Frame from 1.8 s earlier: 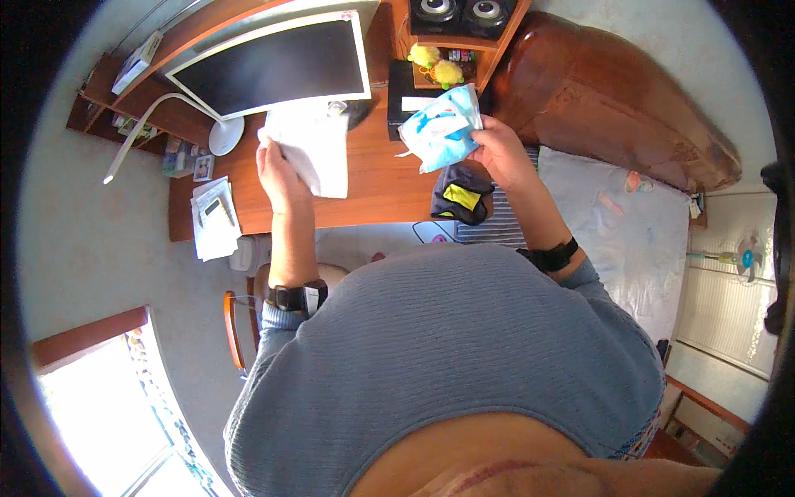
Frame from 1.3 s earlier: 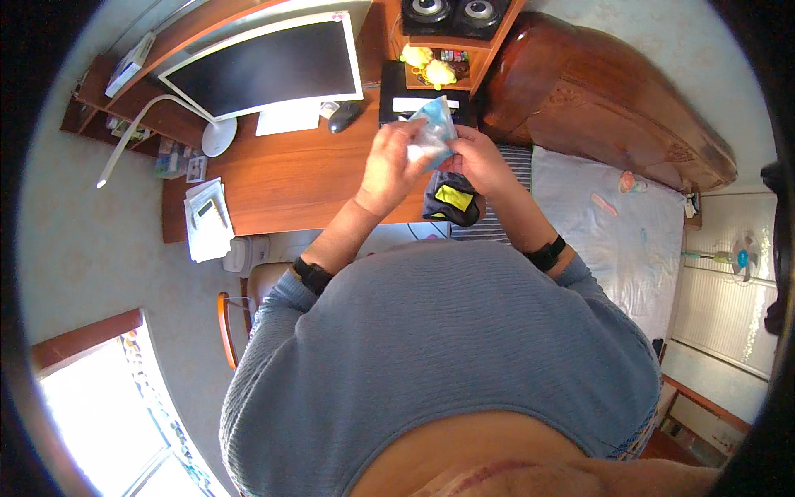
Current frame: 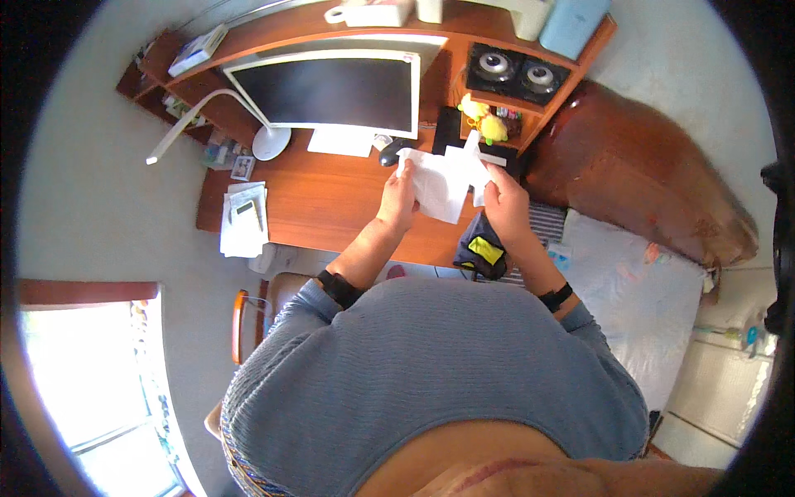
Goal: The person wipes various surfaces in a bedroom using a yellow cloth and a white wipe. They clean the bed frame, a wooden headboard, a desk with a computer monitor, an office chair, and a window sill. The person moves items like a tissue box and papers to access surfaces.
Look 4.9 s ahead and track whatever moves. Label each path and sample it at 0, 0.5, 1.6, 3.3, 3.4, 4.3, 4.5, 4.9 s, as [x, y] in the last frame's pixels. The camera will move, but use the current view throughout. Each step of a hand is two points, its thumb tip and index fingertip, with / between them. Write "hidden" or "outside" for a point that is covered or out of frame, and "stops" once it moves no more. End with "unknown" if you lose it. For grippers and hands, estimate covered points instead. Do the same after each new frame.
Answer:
white wipe: [442, 179] [390, 182] [374, 75] [378, 128] [384, 131] [420, 99] [423, 107] [398, 115]
left hand: [407, 160]/[420, 167] [386, 175]/[393, 168] [394, 84]/[385, 73] [387, 124]/[378, 121] [397, 126]/[387, 123] [421, 99]/[415, 94] [420, 107]/[413, 105] [393, 112]/[389, 110]
right hand: [488, 183]/[484, 163] [392, 199]/[386, 174] [409, 49]/[416, 45] [417, 54]/[425, 51] [417, 54]/[425, 51] [410, 54]/[420, 53] [411, 55]/[422, 54] [406, 52]/[419, 51]

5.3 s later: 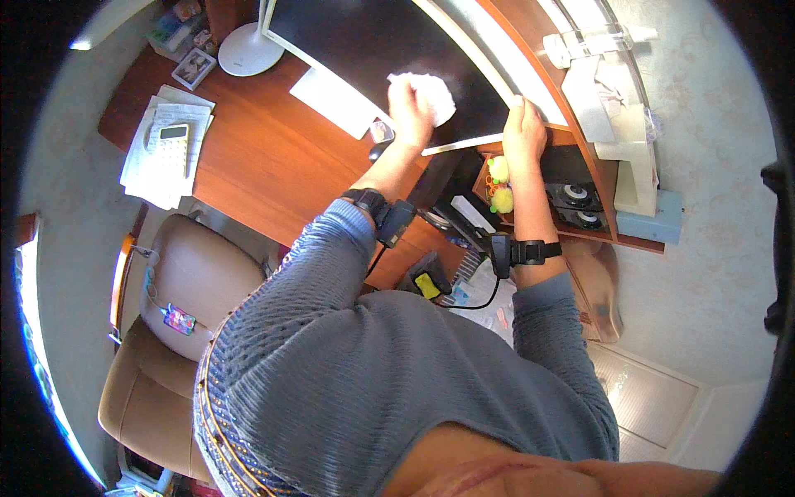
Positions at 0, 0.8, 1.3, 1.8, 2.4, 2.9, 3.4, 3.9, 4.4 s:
white wipe: [427, 97] [373, 90] [351, 66] [328, 27] outside [418, 78] [442, 117] [448, 127] [392, 111]
left hand: [421, 93]/[415, 87] [383, 65]/[386, 66] [348, 56]/[342, 56] [331, 25]/[330, 20] outside [416, 76]/[418, 67] [456, 132]/[444, 109] [450, 150]/[463, 132] [414, 114]/[393, 95]

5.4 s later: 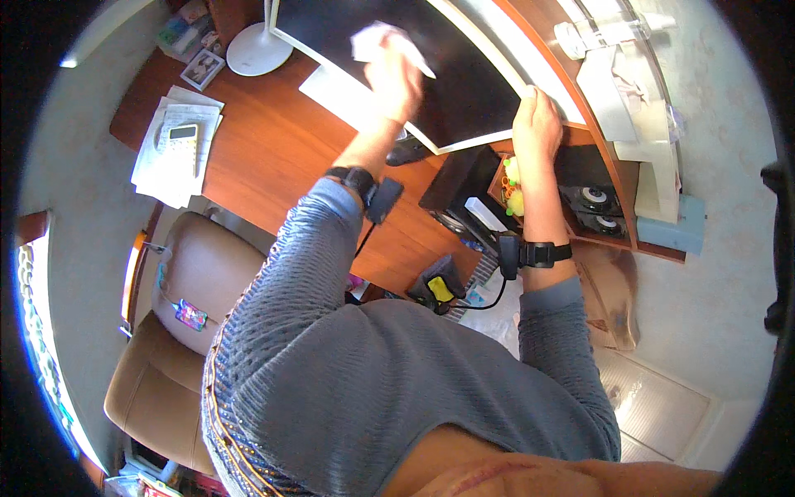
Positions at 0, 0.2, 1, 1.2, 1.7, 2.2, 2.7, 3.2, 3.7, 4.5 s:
white wipe: [388, 47] [411, 50] [413, 125] [384, 150] [402, 256] [412, 305] [315, 307] [234, 324] [240, 350] [200, 267]
gray and yellow cloth: [439, 286] [439, 286] [439, 286] [439, 286] [439, 286] [439, 286] [439, 286] [437, 264] [325, 201] hidden
left hand: [412, 62]/[404, 52] [441, 77]/[438, 66] [417, 135]/[420, 118] [378, 154]/[382, 145] [382, 246]/[403, 229] [403, 300]/[419, 283] [306, 294]/[320, 283] [226, 313]/[230, 306] [232, 345]/[234, 340] [188, 254]/[192, 251]
right hand: [530, 91]/[530, 87] [531, 93]/[530, 90] [526, 87]/[529, 83] [531, 96]/[545, 77] [452, 251]/[446, 226] [451, 292]/[448, 288] [333, 336]/[327, 331] [423, 272]/[447, 258] [313, 220]/[328, 183] unknown

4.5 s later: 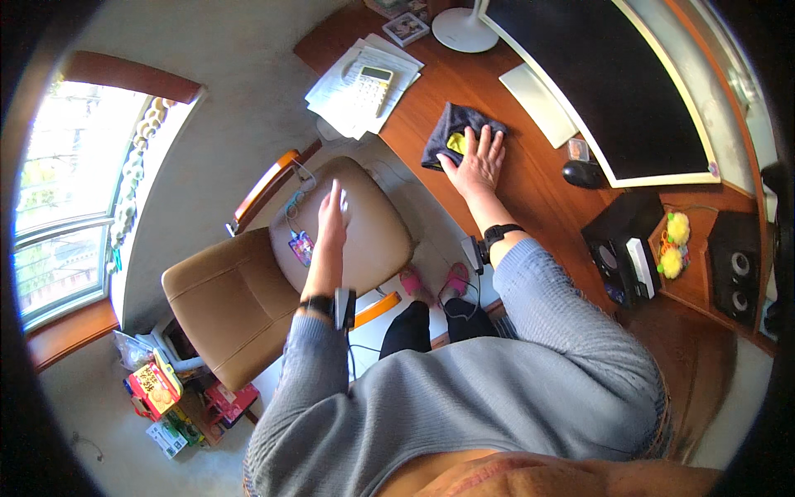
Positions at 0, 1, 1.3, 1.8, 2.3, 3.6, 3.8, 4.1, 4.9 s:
white wipe: [343, 203] [351, 173] [340, 185] [293, 208] [292, 228] [298, 196] [299, 202] stops
gray and yellow cloth: hidden [467, 143] [467, 144] [346, 46] [333, 57] [403, 104] [403, 104] [403, 104] [400, 62]
stack of papers with calculator: [364, 87] [352, 111] [345, 122] [286, 133] [281, 155] [296, 120] [293, 127] [295, 132] [298, 134]
small clear plastic box: [406, 29] [406, 29] [406, 29] [406, 29] [406, 29] [402, 29] [398, 34] [381, 6] outside
left hand: [338, 184]/[341, 187] [349, 154]/[350, 146] [336, 167]/[337, 162] [287, 186]/[289, 179] [284, 208]/[284, 198] [292, 173]/[289, 165] [293, 180]/[292, 174] stops

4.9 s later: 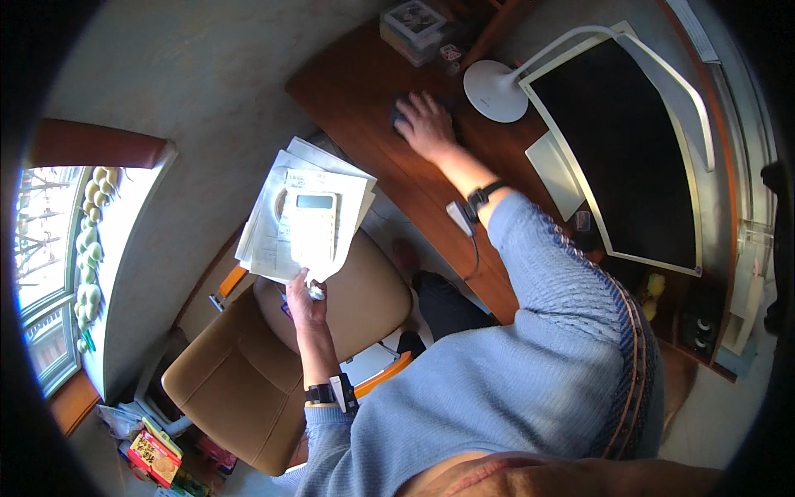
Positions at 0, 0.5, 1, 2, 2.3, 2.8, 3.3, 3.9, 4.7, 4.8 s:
white wipe: [316, 292] [316, 302] [319, 305] [338, 175] [326, 231] hidden hidden hidden hidden hidden
gray and yellow cloth: [416, 117] [436, 73] [387, 81] [493, 151] [533, 129] [473, 171] [490, 254] [450, 290] [380, 152] [380, 154]
stack of papers with calculator: [308, 214] [304, 227] [306, 231] [356, 112] [357, 127] stops
left hand: [304, 268]/[298, 259] [303, 279]/[298, 270] [306, 283]/[302, 275] [331, 144]/[334, 145] [314, 195]/[323, 198] [310, 322]/[325, 319] [312, 367]/[321, 365] [334, 381]/[334, 381] [347, 384]/[348, 384] [347, 385]/[348, 385]
right hand: [399, 124]/[401, 103] [417, 77]/[429, 66] [360, 85]/[368, 64] [480, 151]/[488, 141] [526, 118]/[544, 114] [445, 174]/[455, 152] [472, 279]/[469, 253] [442, 292]/[435, 277] [379, 161]/[367, 142] [381, 163]/[368, 145]

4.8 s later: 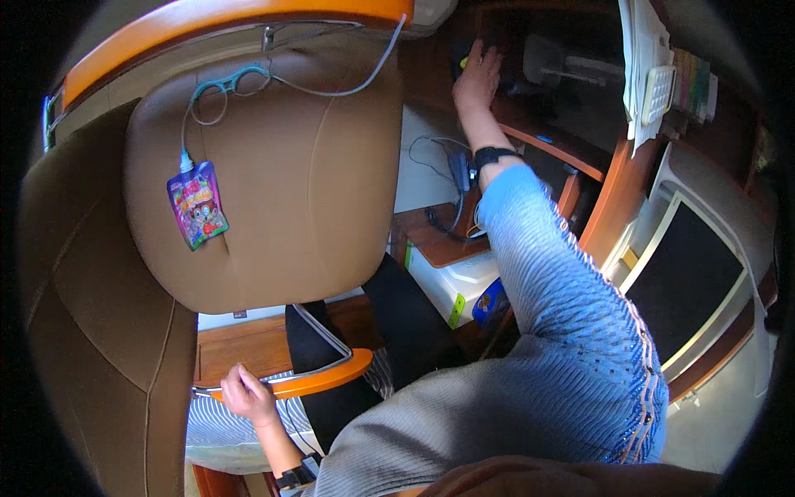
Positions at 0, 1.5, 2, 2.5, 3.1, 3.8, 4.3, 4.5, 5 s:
gray and yellow cloth: [470, 60] [431, 85] [423, 61] [415, 56] [429, 69] [412, 67] [402, 65] [392, 62] [394, 86]
wooden desk drawer: hidden [463, 75] [451, 74] [444, 67] [464, 75] stops
wooden desk drawer: hidden hidden hidden hidden hidden [428, 57] [420, 53] [414, 52] [411, 46]
left hand: [241, 368]/[241, 367] [239, 376]/[238, 375] [238, 375]/[239, 375] [236, 377]/[233, 375] [235, 378]/[234, 376] [236, 382]/[235, 381] [233, 383]/[231, 381] stops
right hand: [464, 68]/[479, 41] [440, 72]/[478, 64] [430, 57]/[455, 60] [415, 55]/[450, 49] [430, 65]/[452, 53] [404, 63]/[433, 58] [395, 65]/[425, 51] [387, 66]/[416, 54] [385, 67]/[402, 59]

